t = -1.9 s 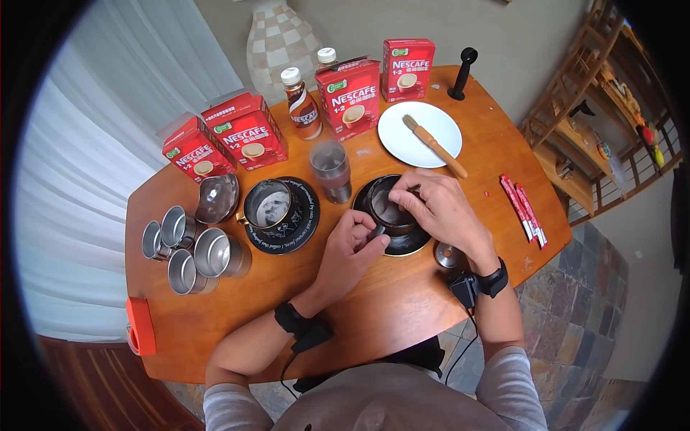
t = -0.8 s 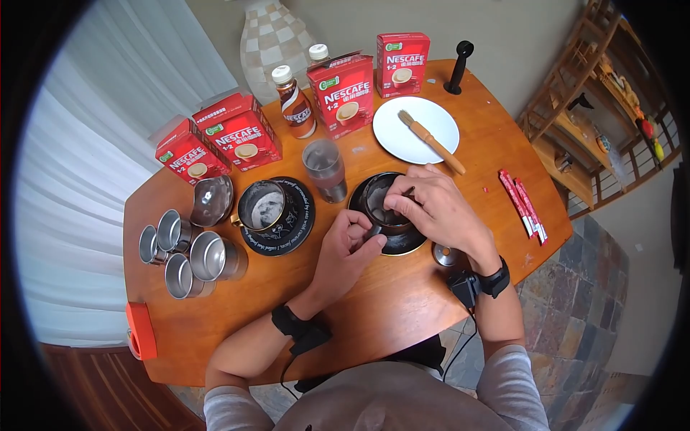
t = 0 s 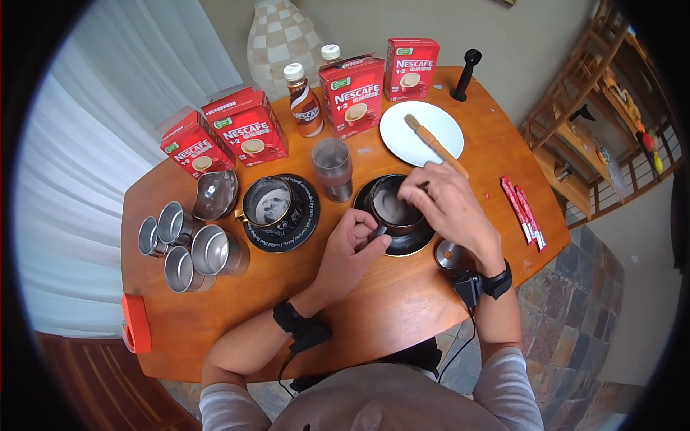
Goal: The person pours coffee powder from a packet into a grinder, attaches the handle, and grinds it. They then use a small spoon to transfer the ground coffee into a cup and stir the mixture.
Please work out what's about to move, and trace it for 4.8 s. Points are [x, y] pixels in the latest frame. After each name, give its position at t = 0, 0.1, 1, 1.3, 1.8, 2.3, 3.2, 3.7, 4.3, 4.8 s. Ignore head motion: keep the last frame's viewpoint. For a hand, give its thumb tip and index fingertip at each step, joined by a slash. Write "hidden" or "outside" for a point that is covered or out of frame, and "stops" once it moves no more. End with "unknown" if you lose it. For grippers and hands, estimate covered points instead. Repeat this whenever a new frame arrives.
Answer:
small spoon with black handle: [412, 191] [409, 188] [404, 206] [410, 212] [423, 212] [430, 214] [405, 206] [390, 204] [403, 207] [402, 201]
left hand: [384, 240]/[371, 227] [385, 240]/[372, 227] [392, 247]/[377, 236] [391, 256]/[377, 245] [384, 247]/[376, 237] [364, 228]/[357, 244] [382, 248]/[360, 248] [382, 254]/[368, 251] [380, 264]/[371, 263] [379, 265]/[374, 262]
right hand: [404, 192]/[408, 192] [409, 187]/[414, 185] [415, 211]/[420, 208] [417, 221]/[424, 219] [423, 218]/[430, 216] [424, 215]/[432, 215] [410, 213]/[416, 211] [396, 217]/[402, 210] [405, 220]/[410, 210] [408, 226]/[411, 214]

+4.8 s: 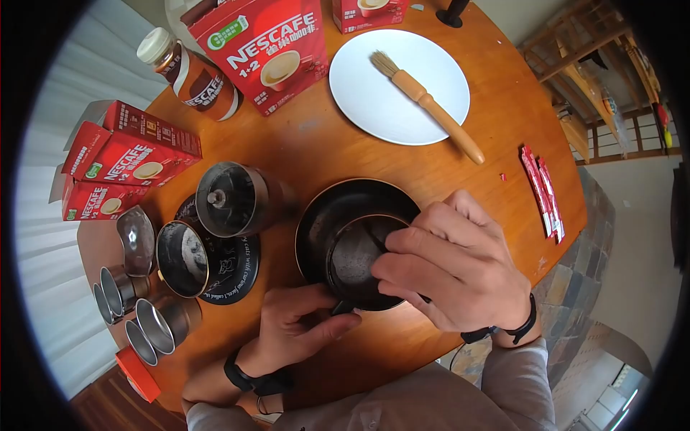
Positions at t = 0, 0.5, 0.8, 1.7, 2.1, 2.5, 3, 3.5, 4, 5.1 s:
small spoon with black handle: [379, 244] [377, 259] [376, 261] [372, 257] [365, 270] [367, 262] [371, 258] [378, 260] [380, 276] [378, 275]
right hand: [392, 286]/[397, 275] [389, 283]/[393, 270] [386, 286]/[392, 273] [387, 277]/[388, 270] [381, 292]/[383, 284] [377, 284]/[386, 276] [381, 272]/[386, 264] [387, 273]/[394, 262] [377, 295]/[402, 282] [379, 292]/[395, 279]

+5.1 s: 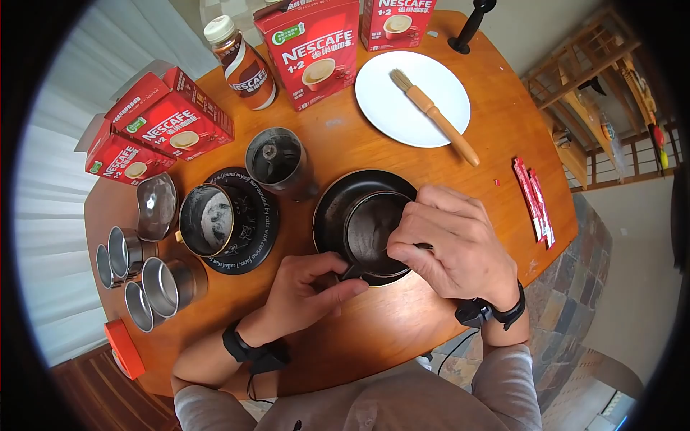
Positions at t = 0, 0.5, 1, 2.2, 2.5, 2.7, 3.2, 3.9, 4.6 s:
small spoon with black handle: [389, 238] [389, 238] [388, 241] [387, 232] [389, 232] [396, 236] [395, 223] [392, 235] [392, 225]
right hand: [389, 254]/[403, 241] [389, 255]/[403, 240] [388, 258]/[403, 242] [391, 250]/[403, 236] [391, 250]/[406, 237] [394, 248]/[406, 240] [396, 240]/[407, 227] [394, 251]/[405, 241] [399, 241]/[403, 234]

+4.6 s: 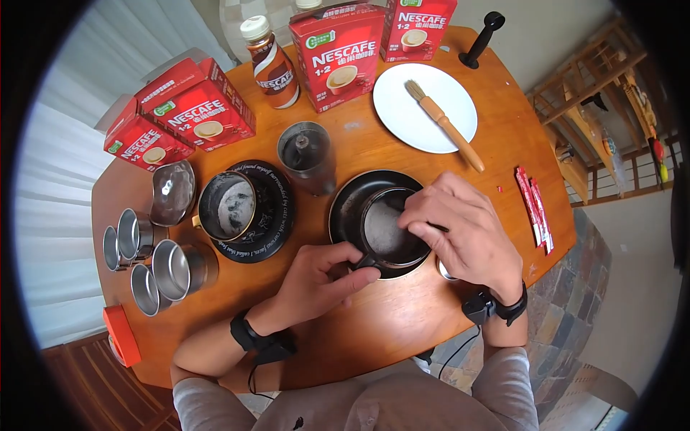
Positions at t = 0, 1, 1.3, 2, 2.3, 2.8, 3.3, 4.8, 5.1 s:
small spoon with black handle: [405, 217] [412, 242] [409, 221] [422, 193] [421, 215] [426, 250] [430, 255] [454, 215] [459, 215]
plain black cup with black handle: [396, 227] [393, 240] [394, 242] [408, 213] [411, 217] [419, 224] [421, 228] [417, 219] [411, 217]
left hand: [375, 276]/[364, 276] [376, 267]/[374, 267] [380, 264]/[377, 262] [413, 239]/[402, 245] [396, 232]/[388, 235] [385, 245]/[383, 239] [382, 252]/[381, 247] [390, 241]/[388, 241] [387, 240]/[384, 232]
right hand: [411, 232]/[415, 225] [417, 256]/[420, 247] [414, 228]/[421, 221] [428, 193]/[431, 188] [426, 220]/[430, 212] [429, 259]/[427, 246] [435, 274]/[437, 265] [483, 211]/[459, 205] [491, 213]/[468, 205]

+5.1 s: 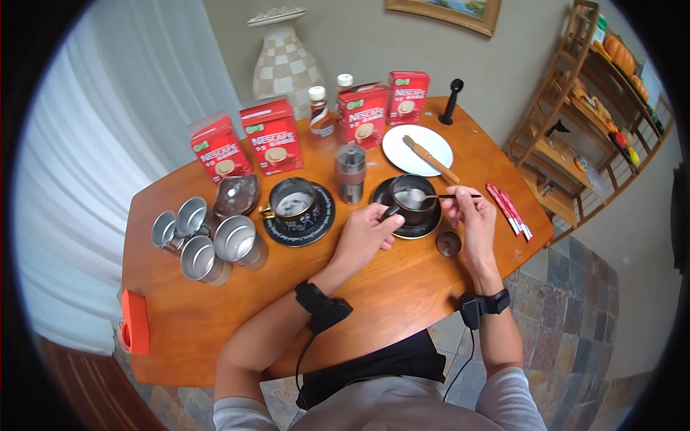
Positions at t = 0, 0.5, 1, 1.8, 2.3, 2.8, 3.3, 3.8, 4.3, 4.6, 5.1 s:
small spoon with black handle: [442, 196] [442, 195] [442, 192] [442, 191] [375, 180] [327, 213] [435, 181] [424, 193] [419, 199] [424, 203] [427, 205]
black cup with gold handle: [293, 203] [293, 203] [293, 202] [317, 223] stops
black saucer with white lettering: [300, 213] [300, 213] [300, 214] [323, 235] stops
left hand: [400, 218]/[396, 219] [383, 220]/[363, 198] [292, 174]/[282, 190] [309, 194]/[301, 211] [280, 154]/[286, 160] [223, 149]/[242, 194] [298, 187]/[318, 191] [399, 222]/[385, 207] [403, 216]/[401, 226] [407, 222]/[401, 233] [407, 228]/[404, 236]
right hand: [461, 188]/[447, 190] [461, 187]/[447, 188] [461, 183]/[446, 185] [459, 182]/[445, 184] [394, 170]/[376, 174] [337, 226]/[335, 220] [447, 182]/[438, 179] [432, 190]/[431, 187] [422, 198]/[420, 197] [433, 203]/[431, 201] [434, 211]/[431, 207]

